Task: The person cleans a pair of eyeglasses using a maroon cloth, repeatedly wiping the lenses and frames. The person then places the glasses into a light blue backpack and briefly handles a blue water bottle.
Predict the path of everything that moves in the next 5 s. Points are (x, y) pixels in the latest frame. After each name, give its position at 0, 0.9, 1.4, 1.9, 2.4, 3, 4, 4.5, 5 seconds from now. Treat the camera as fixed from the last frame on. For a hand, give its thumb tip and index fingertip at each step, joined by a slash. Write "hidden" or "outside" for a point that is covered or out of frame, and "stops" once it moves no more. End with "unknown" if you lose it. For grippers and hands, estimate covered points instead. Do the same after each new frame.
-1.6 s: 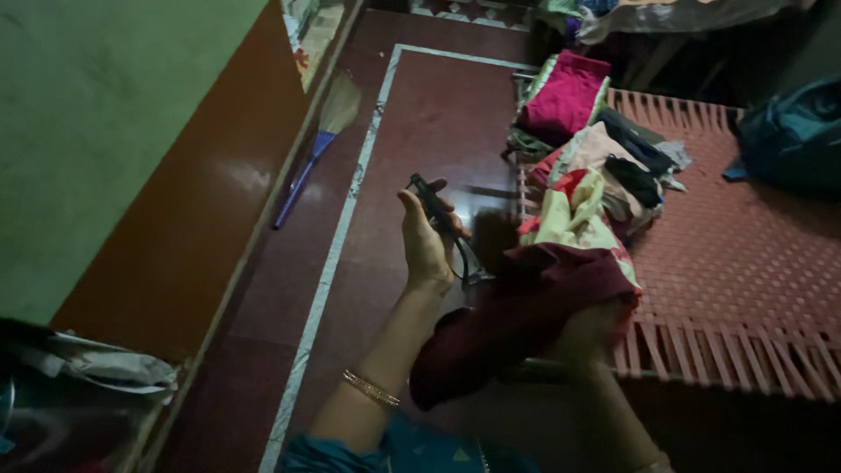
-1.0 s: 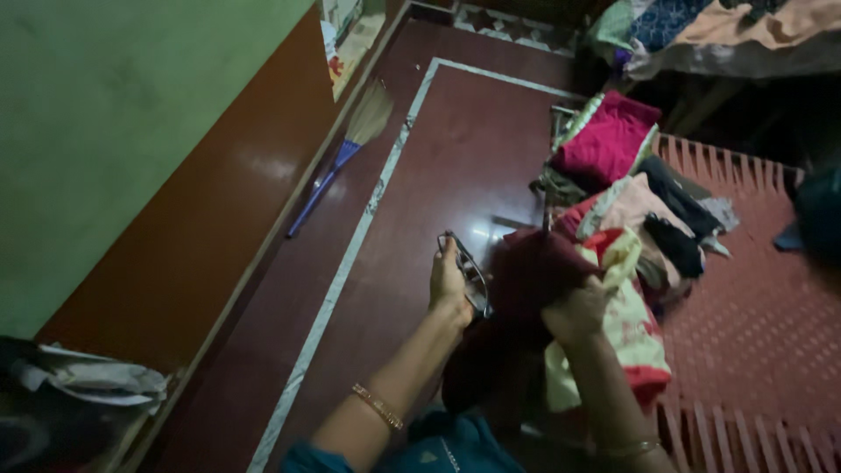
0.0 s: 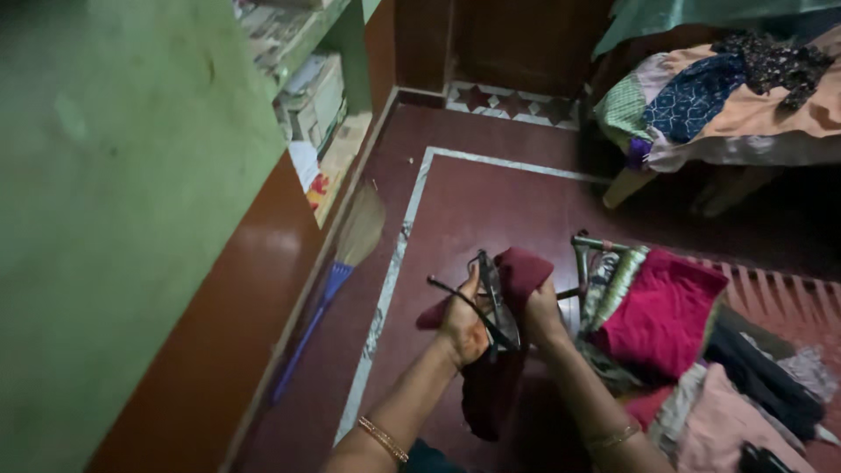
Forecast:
black-framed eyeglasses: (493, 302) (490, 159) (517, 132) (569, 108) (698, 144) outside outside outside outside
maroon cloth: (506, 322) (513, 182) (523, 144) (559, 172) (698, 216) outside outside outside outside
left hand: (472, 265)/(493, 279) (475, 113)/(509, 127) (530, 79)/(541, 105) (568, 109)/(582, 94) (686, 144)/(721, 136) outside outside outside outside
right hand: (512, 272)/(506, 269) (529, 151)/(525, 150) (537, 120)/(550, 112) (585, 155)/(607, 144) (746, 205)/(779, 209) outside outside outside outside

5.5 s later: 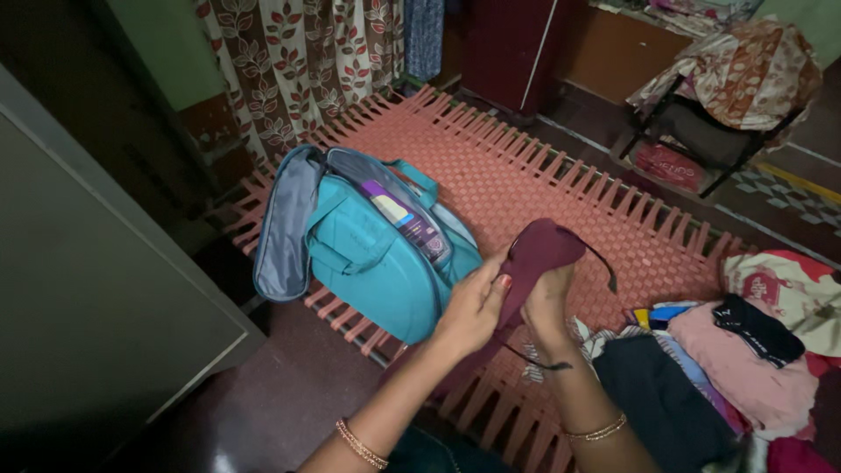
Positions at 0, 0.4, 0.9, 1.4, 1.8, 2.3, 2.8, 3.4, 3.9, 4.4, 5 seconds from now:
black-framed eyeglasses: (510, 260) (504, 266) (516, 265) (513, 248) (514, 248) (478, 239) (474, 210) (464, 199) (462, 206) (461, 212) (483, 216)
maroon cloth: (523, 279) (514, 293) (523, 294) (516, 294) (514, 290) (503, 292) (495, 277) (494, 282) (492, 290) (495, 279) (485, 296)
left hand: (505, 279)/(509, 249) (494, 277)/(501, 250) (511, 277)/(514, 247) (497, 268)/(501, 233) (496, 263)/(500, 245) (467, 209)/(492, 209) (462, 187)/(489, 177) (444, 180)/(482, 183) (437, 178)/(465, 154) (437, 180)/(466, 158) (469, 201)/(486, 181)
right hand: (534, 241)/(530, 236) (518, 263)/(515, 251) (533, 254)/(532, 241) (519, 263)/(509, 253) (507, 268)/(501, 259) (517, 256)/(517, 241) (496, 279)/(491, 250) (498, 264)/(491, 238) (509, 275)/(503, 234) (511, 261)/(508, 225) (497, 257)/(505, 256)

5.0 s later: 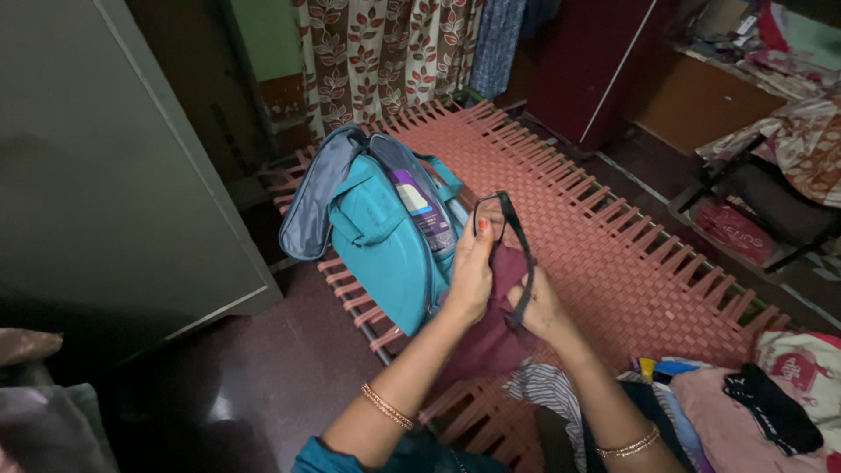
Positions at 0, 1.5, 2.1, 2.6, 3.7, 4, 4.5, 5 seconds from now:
black-framed eyeglasses: (495, 239) (460, 245) (447, 224) (517, 220) (496, 203) (468, 178) (505, 205) (479, 200)
maroon cloth: (497, 322) (497, 324) (494, 314) (493, 318) (462, 356) (472, 380) (471, 313) (485, 361)
left hand: (482, 224)/(500, 208) (469, 226)/(519, 202) (461, 219)/(479, 205) (506, 240)/(506, 225) (472, 218)/(477, 202) (445, 193)/(452, 179) (477, 225)/(482, 215) (462, 221)/(461, 218)
right hand: (510, 284)/(518, 283) (524, 290)/(515, 273) (531, 266)/(523, 253) (514, 268)/(499, 244) (489, 310)/(474, 305) (509, 348)/(495, 337) (489, 248)/(473, 238) (516, 326)/(499, 315)

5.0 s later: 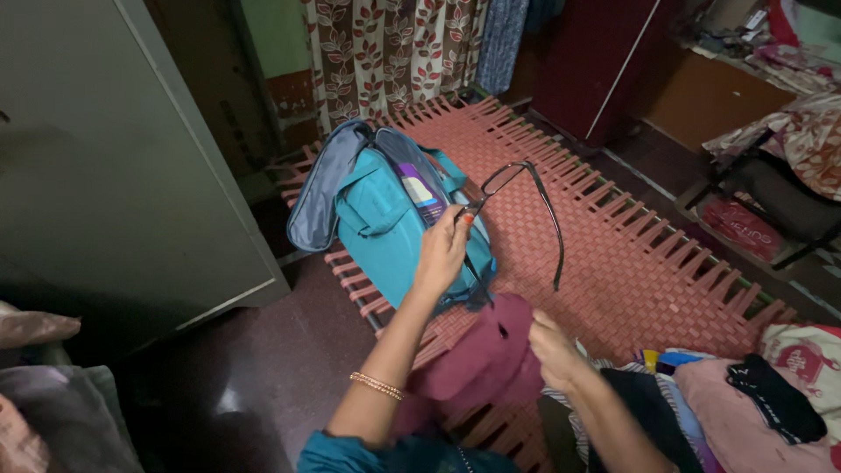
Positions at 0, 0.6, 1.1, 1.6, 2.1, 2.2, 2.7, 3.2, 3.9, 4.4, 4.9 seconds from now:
black-framed eyeglasses: (484, 198) (503, 222) (514, 225) (527, 220) (513, 235) (511, 229) (532, 238) (532, 248) (529, 250) (518, 230) (511, 235)
maroon cloth: (486, 360) (500, 299) (494, 303) (508, 299) (508, 307) (515, 315) (513, 295) (507, 309) (498, 320) (491, 309) (502, 297)
left hand: (467, 219)/(465, 216) (488, 269)/(496, 224) (494, 279)/(503, 231) (492, 252)/(498, 234) (484, 262)/(499, 237) (480, 262)/(495, 235) (491, 273)/(520, 246) (489, 277)/(513, 248) (483, 277)/(508, 245) (481, 276)/(510, 237) (494, 259)/(496, 246)
right hand: (519, 325)/(502, 314) (523, 284)/(509, 270) (516, 282)/(507, 257) (527, 266)/(514, 244) (541, 280)/(550, 284) (549, 270)/(551, 275) (536, 253)/(528, 237) (532, 266)/(524, 251) (528, 279)/(519, 257) (521, 260)/(514, 244) (531, 242)/(523, 236)

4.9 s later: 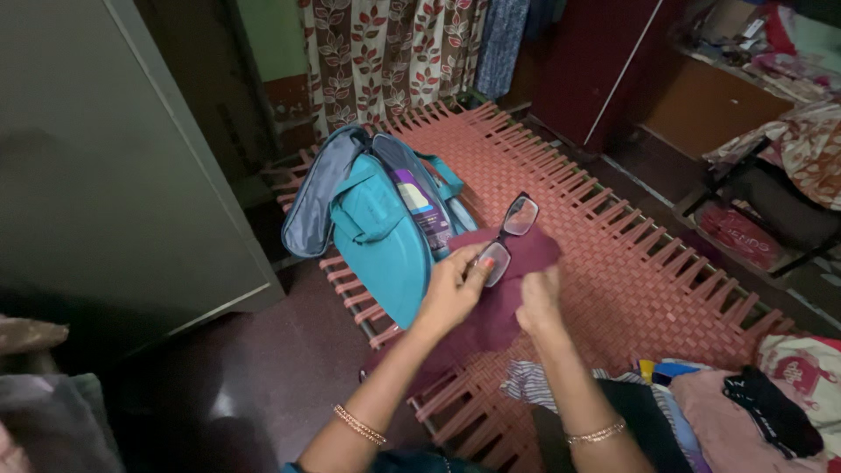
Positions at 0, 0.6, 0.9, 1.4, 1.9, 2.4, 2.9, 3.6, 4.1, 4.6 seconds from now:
black-framed eyeglasses: (505, 238) (493, 232) (500, 241) (454, 197) (514, 214) (505, 220) (486, 221) (474, 236) (447, 256) (385, 244)
maroon cloth: (497, 300) (509, 285) (522, 264) (520, 278) (515, 272) (500, 278) (486, 295) (465, 303) (456, 302) (474, 299)
left hand: (487, 261)/(490, 248) (471, 249)/(489, 244) (484, 261)/(504, 245) (429, 220)/(433, 204) (494, 282)/(499, 228) (483, 288)/(490, 237) (476, 291)/(477, 238) (456, 294)/(444, 251) (443, 270)/(443, 265) (373, 248)/(389, 250)
right hand: (525, 244)/(517, 239) (521, 250)/(539, 234) (508, 234)/(517, 218) (558, 250)/(586, 228) (513, 229)/(531, 207) (501, 244)/(521, 221) (494, 247)/(490, 232) (488, 258)/(474, 245) (457, 271)/(449, 263) (483, 290)/(475, 268)

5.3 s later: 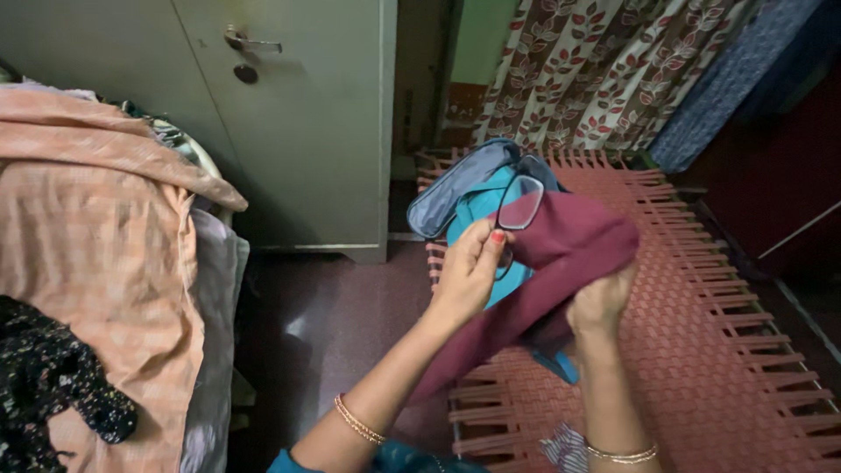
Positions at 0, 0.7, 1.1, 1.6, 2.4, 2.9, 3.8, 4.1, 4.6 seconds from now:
black-framed eyeglasses: (507, 229) (491, 246) (475, 248) (477, 250) (469, 257) (480, 265) (395, 255) (450, 275) (428, 277)
maroon cloth: (545, 269) (494, 288) (487, 275) (485, 284) (490, 294) (483, 297) (525, 312) (516, 271) (459, 337)
left hand: (501, 233)/(506, 244) (488, 262)/(482, 263) (480, 256)/(468, 266) (483, 270)/(471, 268) (459, 249)/(461, 267) (465, 261)/(468, 290) (386, 256)/(383, 255) (459, 285)/(447, 283) (433, 274)/(420, 268)
right hand: (595, 242)/(591, 220) (523, 226)/(524, 206) (501, 226)/(495, 223) (497, 228)/(492, 222) (519, 266)/(515, 222) (498, 251)/(494, 213) (583, 238)/(579, 223) (553, 224)/(539, 189) (476, 286)/(446, 280)

